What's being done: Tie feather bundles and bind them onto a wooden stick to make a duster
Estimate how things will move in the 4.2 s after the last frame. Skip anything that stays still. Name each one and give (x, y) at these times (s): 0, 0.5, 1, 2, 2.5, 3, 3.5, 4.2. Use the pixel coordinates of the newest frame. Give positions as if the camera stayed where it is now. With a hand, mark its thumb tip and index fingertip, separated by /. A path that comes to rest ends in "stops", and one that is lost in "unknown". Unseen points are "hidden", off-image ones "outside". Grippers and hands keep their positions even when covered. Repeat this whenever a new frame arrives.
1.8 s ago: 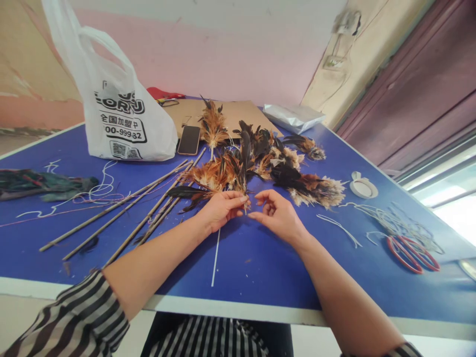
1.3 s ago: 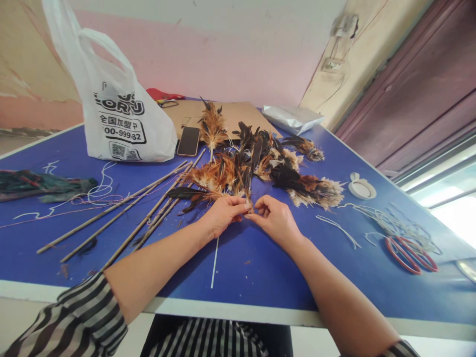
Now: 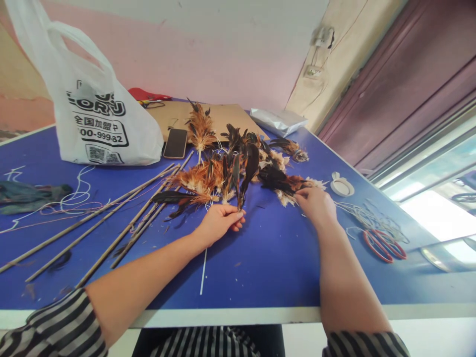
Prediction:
dark brown feather bundle: (245, 177) (242, 176) (237, 178) (246, 181) (249, 184) (250, 181) (251, 182) (252, 186)
brown feather: (297, 188) (278, 180) (249, 183) (253, 180) hidden hidden hidden hidden
right hand: (297, 195)/(295, 194) (271, 206)/(273, 209) (243, 214)/(246, 214) (242, 209)/(247, 212) (246, 208)/(248, 211) (243, 206)/(247, 208) (245, 204)/(249, 207) (242, 207)/(245, 208)

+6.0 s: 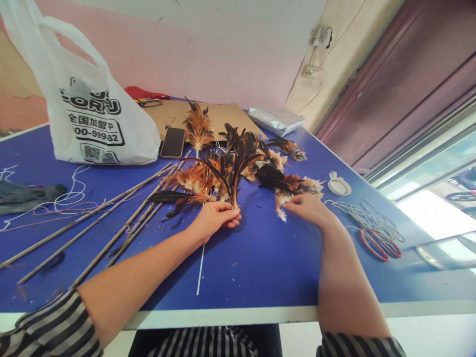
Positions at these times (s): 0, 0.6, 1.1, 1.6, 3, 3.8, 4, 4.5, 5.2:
dark brown feather bundle: (234, 175) (233, 178) (228, 180) (229, 176) (224, 177) (223, 176) (224, 174) (249, 181) (255, 190)
small orange feather with pale fluff: (280, 206) (245, 198) (241, 198) hidden hidden hidden hidden hidden hidden
right hand: (282, 206)/(288, 213) (244, 206)/(244, 210) (241, 209)/(241, 211) (265, 201)/(263, 201) (241, 209)/(239, 212) (236, 214)/(232, 214) (242, 206)/(239, 208) (237, 209)/(240, 207) (236, 210)/(239, 209)

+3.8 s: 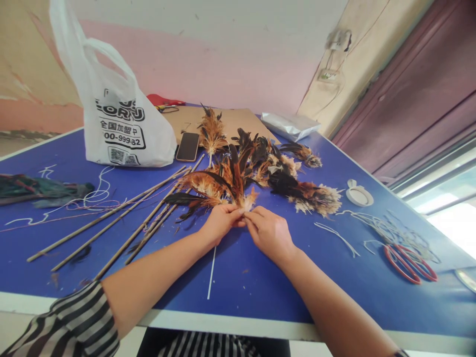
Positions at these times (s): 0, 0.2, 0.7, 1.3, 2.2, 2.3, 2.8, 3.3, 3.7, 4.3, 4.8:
dark brown feather bundle: (237, 180) (238, 179) (262, 187) (269, 197) (272, 192) (268, 193) (264, 185) (249, 178) (247, 177) (262, 178) (263, 182)
left hand: (251, 211)/(249, 215) (250, 210)/(248, 213) (253, 221)/(253, 227) (253, 223)/(253, 230) (255, 224)/(256, 225) (256, 224)/(256, 223) (256, 222)/(256, 224) (254, 215)/(254, 217) (254, 214)/(255, 215) (258, 219)/(256, 223) (254, 215)/(252, 221)
right hand: (249, 220)/(244, 220) (255, 212)/(251, 214) (250, 215)/(252, 213) (249, 216)/(252, 215) (251, 215)/(253, 216) (252, 216)/(252, 215) (252, 214)/(251, 214) (246, 224)/(249, 206) (248, 223)/(252, 200) (250, 214)/(250, 217) (261, 215)/(258, 212)

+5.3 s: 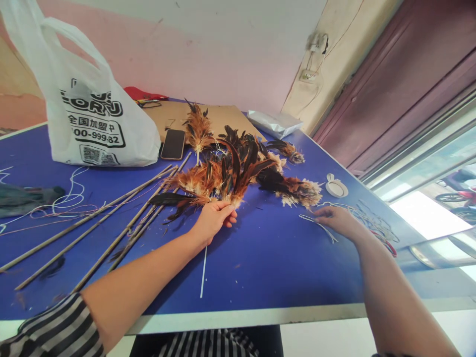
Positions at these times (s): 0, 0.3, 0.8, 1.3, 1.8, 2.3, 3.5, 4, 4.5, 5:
dark brown feather bundle: (240, 175) (240, 172) (233, 167) (242, 174) (250, 177) (257, 179) (260, 183) (249, 173) (265, 198) (266, 211)
short white string: (321, 222) (329, 219) (252, 211) (235, 211) (236, 209) (234, 211) (238, 203) (232, 206) stops
left hand: (237, 207)/(236, 214) (236, 207)/(236, 215) (235, 203)/(237, 206) (240, 209)/(241, 212) (241, 210)/(238, 216) (237, 215)/(235, 223) (235, 207)/(232, 206) (231, 201)/(228, 201) (233, 211)/(233, 213) (236, 221)/(241, 222)
right hand: (316, 220)/(315, 218) (330, 209)/(329, 211) (260, 213)/(261, 216) (240, 214)/(240, 216) (244, 209)/(242, 212) (240, 215)/(238, 218) (251, 197)/(250, 200) (237, 209)/(232, 213) (239, 208)/(235, 215) (244, 203)/(238, 208)

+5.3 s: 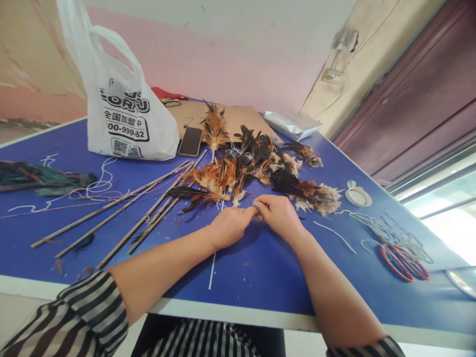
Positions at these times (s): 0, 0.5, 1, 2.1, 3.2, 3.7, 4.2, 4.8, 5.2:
dark brown feather bundle: (275, 210) (263, 170) (264, 175) (252, 174) (258, 177) (270, 184) (261, 191) (254, 194) (245, 188)
short white string: (247, 204) (249, 205) (248, 208) (246, 206) (245, 205) (249, 205) (246, 209) (248, 214) (248, 214)
left hand: (251, 221)/(258, 218) (249, 203)/(247, 205) (249, 210)/(246, 210) (245, 206)/(244, 203) (245, 212)/(247, 209) (253, 212)/(251, 210) (252, 213)/(247, 214) (253, 218)/(248, 217) (251, 219)/(249, 219)
right hand: (257, 203)/(253, 209) (251, 209)/(247, 199) (254, 212)/(247, 218) (246, 212)/(246, 217) (253, 207)/(247, 207) (251, 204)/(249, 206) (248, 207)/(246, 208) (250, 208)/(248, 212) (250, 213)/(252, 220)

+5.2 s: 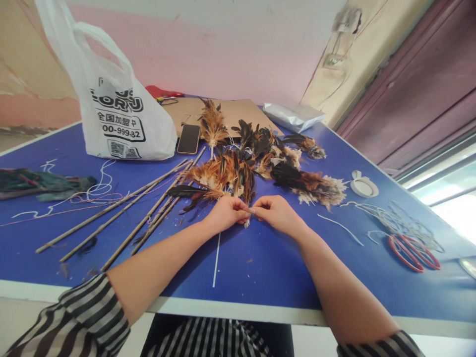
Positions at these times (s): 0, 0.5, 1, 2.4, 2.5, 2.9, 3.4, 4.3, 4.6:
dark brown feather bundle: (245, 184) (249, 184) (246, 184) (274, 197) (274, 197) (272, 195) (277, 185) (253, 184) (251, 184)
short white string: (249, 210) (249, 209) (249, 216) (250, 211) (250, 211) (250, 210) (251, 207) (252, 200) (250, 201)
left hand: (252, 215)/(250, 215) (254, 214)/(250, 217) (251, 215)/(249, 214) (245, 211)/(248, 214) (244, 211)/(247, 213) (245, 211)/(247, 215) (254, 219)/(256, 225) (252, 203)/(249, 206) (252, 202)/(247, 206)
right hand: (251, 210)/(254, 216) (253, 208)/(251, 209) (253, 218)/(251, 220) (251, 213)/(250, 212) (253, 212)/(251, 211) (252, 210)/(252, 210) (258, 204)/(256, 207) (253, 198)/(257, 202) (252, 200)/(254, 203)

